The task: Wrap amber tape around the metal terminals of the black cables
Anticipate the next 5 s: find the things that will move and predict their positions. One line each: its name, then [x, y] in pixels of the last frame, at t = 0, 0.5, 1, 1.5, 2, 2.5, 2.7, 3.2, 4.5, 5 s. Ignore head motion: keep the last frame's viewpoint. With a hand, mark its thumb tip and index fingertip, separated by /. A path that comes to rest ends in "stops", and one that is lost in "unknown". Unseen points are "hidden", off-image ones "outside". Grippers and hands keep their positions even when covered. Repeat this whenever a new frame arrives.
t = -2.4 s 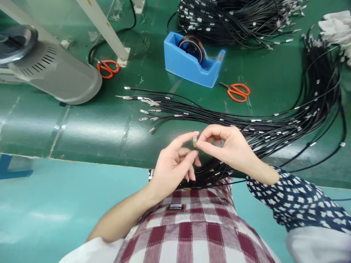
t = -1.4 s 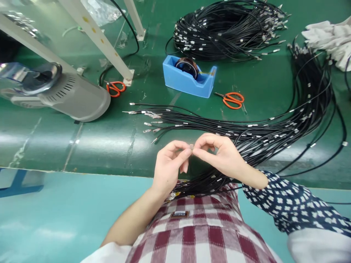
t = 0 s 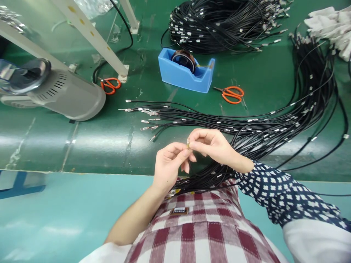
black cable with metal terminal: [189, 147] [188, 146] [187, 148] [187, 150] [188, 155] [186, 167] [178, 162] hidden hidden hidden
black cable with metal terminal: hidden hidden hidden hidden hidden [176, 125] [190, 124] [189, 135] [195, 158] [196, 161]
left hand: [190, 148]/[189, 152] [192, 149]/[187, 152] [191, 150]/[189, 156] [188, 148]/[190, 155] [187, 150]/[196, 152] [190, 158]/[188, 166] [181, 161]/[179, 171] [176, 160]/[179, 154] [193, 146]/[195, 154] [200, 151]/[197, 159]
right hand: [188, 145]/[191, 147] [188, 145]/[192, 147] [187, 148]/[191, 148] [190, 133]/[187, 140] [186, 142]/[180, 145] [195, 128]/[192, 126] [194, 124]/[195, 119] [201, 141]/[197, 140] [190, 144]/[193, 150] [206, 61]/[209, 67]

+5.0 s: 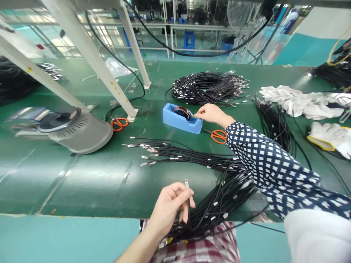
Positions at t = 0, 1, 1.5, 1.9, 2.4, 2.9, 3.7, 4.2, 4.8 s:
black cable with metal terminal: [189, 199] [189, 198] [189, 197] [192, 198] [183, 202] [181, 184] [175, 192] [185, 191] [183, 190]
piece of amber tape: hidden hidden hidden hidden [208, 126] [192, 182] [184, 189] stops
left hand: [192, 189]/[190, 196] [192, 189]/[191, 196] [192, 189]/[191, 196] [194, 190]/[194, 197] [188, 193]/[186, 199] [190, 180]/[187, 179] [184, 188]/[181, 191] [188, 194]/[184, 179] [187, 194]/[186, 180]
right hand: [197, 115]/[199, 117] [203, 119]/[204, 120] [203, 118]/[204, 119] [203, 120]/[204, 120] [207, 128]/[208, 129] [194, 176]/[192, 186] [185, 191]/[186, 189] [186, 188]/[188, 192] [185, 187]/[189, 192]

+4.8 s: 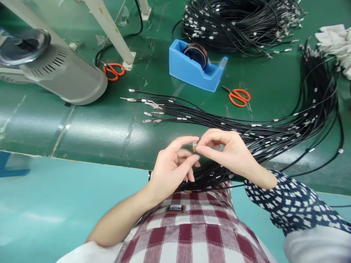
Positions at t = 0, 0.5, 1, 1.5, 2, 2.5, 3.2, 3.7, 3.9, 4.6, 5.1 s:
black cable with metal terminal: [195, 150] [194, 147] [194, 146] [194, 148] [193, 150] [195, 153] [192, 149] [194, 153] [193, 155] [192, 154] [195, 164]
piece of amber tape: [195, 149] [194, 147] [194, 145] [194, 146] [193, 148] [194, 150] [188, 140] [189, 146] [189, 149] [188, 147] [187, 145]
left hand: [199, 155]/[198, 141] [199, 151]/[196, 139] [194, 147]/[191, 144] [196, 153]/[195, 156] [195, 153]/[197, 157] [199, 155]/[200, 160] [194, 151]/[193, 151] [189, 143]/[192, 145] [190, 147]/[191, 146] [187, 146]/[188, 147] [185, 143]/[186, 144]
right hand: [197, 147]/[201, 153] [196, 147]/[199, 151] [196, 145]/[199, 150] [193, 148]/[197, 151] [194, 147]/[195, 149] [198, 151]/[197, 150] [190, 159]/[189, 157] [194, 158]/[192, 165] [194, 161]/[195, 168] [189, 162]/[192, 168] [235, 101]/[235, 96]

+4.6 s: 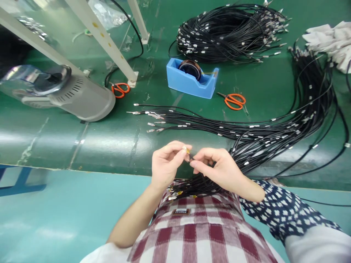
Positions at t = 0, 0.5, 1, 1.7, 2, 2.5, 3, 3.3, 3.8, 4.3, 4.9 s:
black cable with metal terminal: [191, 158] [195, 166] [193, 163] [193, 166] [202, 176] [205, 179] stops
orange-handled scissors: [233, 101] [229, 99] [233, 103] [228, 152] [235, 160] [233, 164] [234, 169] [234, 169] stops
piece of amber tape: [188, 151] [186, 150] [187, 149] [198, 158] [209, 172] [213, 176] [213, 179] stops
left hand: [186, 151]/[187, 151] [185, 147]/[185, 148] [183, 145]/[189, 148] [200, 153]/[201, 163] [214, 168]/[211, 177] [215, 174]/[213, 182] [215, 176]/[213, 184] stops
right hand: [189, 165]/[193, 171] [230, 105]/[230, 100] [232, 104]/[230, 105] [226, 159]/[232, 148] [236, 154]/[245, 153] [240, 152]/[249, 159] [240, 159]/[254, 166] [241, 159]/[255, 166] [243, 157]/[255, 168] [232, 168]/[256, 169] [236, 161]/[256, 168]

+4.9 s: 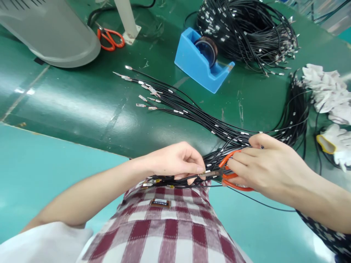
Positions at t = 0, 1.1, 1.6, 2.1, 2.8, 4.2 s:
black cable with metal terminal: [194, 176] [192, 175] [191, 175] [191, 176] [192, 176] [193, 164]
orange-handled scissors: [228, 172] [223, 169] [223, 168] [221, 169] [222, 166] [223, 154]
piece of amber tape: [202, 175] [201, 173] [200, 174] [199, 174] [201, 174] [200, 159]
left hand: [206, 173]/[201, 179] [206, 170]/[197, 177] [203, 171]/[197, 178] [204, 171]/[197, 178] [204, 171]/[199, 179] [204, 155]/[196, 165]
right hand: [231, 162]/[246, 173] [219, 167]/[235, 166] [227, 161]/[237, 168] [225, 161]/[236, 165] [218, 164]/[232, 166] [218, 152]/[228, 150]

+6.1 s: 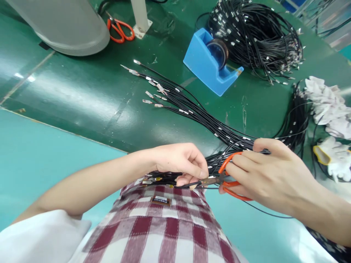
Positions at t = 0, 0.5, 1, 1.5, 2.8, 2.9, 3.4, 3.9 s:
black cable with metal terminal: [194, 184] [194, 186] [193, 185] [193, 186] [193, 166] [194, 171] [191, 163] [187, 151]
orange-handled scissors: [227, 178] [227, 179] [224, 179] [223, 178] [224, 183] [226, 181] [249, 119] [246, 110]
piece of amber tape: [204, 182] [204, 183] [203, 183] [202, 183] [201, 163] [202, 167] [197, 157] [187, 135]
left hand: [211, 182]/[203, 184] [210, 183]/[204, 187] [209, 183]/[203, 185] [210, 184]/[204, 186] [208, 164]/[202, 172] [207, 161]/[200, 170] [201, 155]/[196, 160] [190, 136]/[185, 139]
right hand: [230, 168]/[242, 175] [227, 172]/[242, 177] [226, 170]/[239, 176] [228, 169]/[241, 179] [225, 172]/[237, 178] [224, 176]/[238, 179] [243, 119]/[250, 123] [249, 107]/[250, 114]

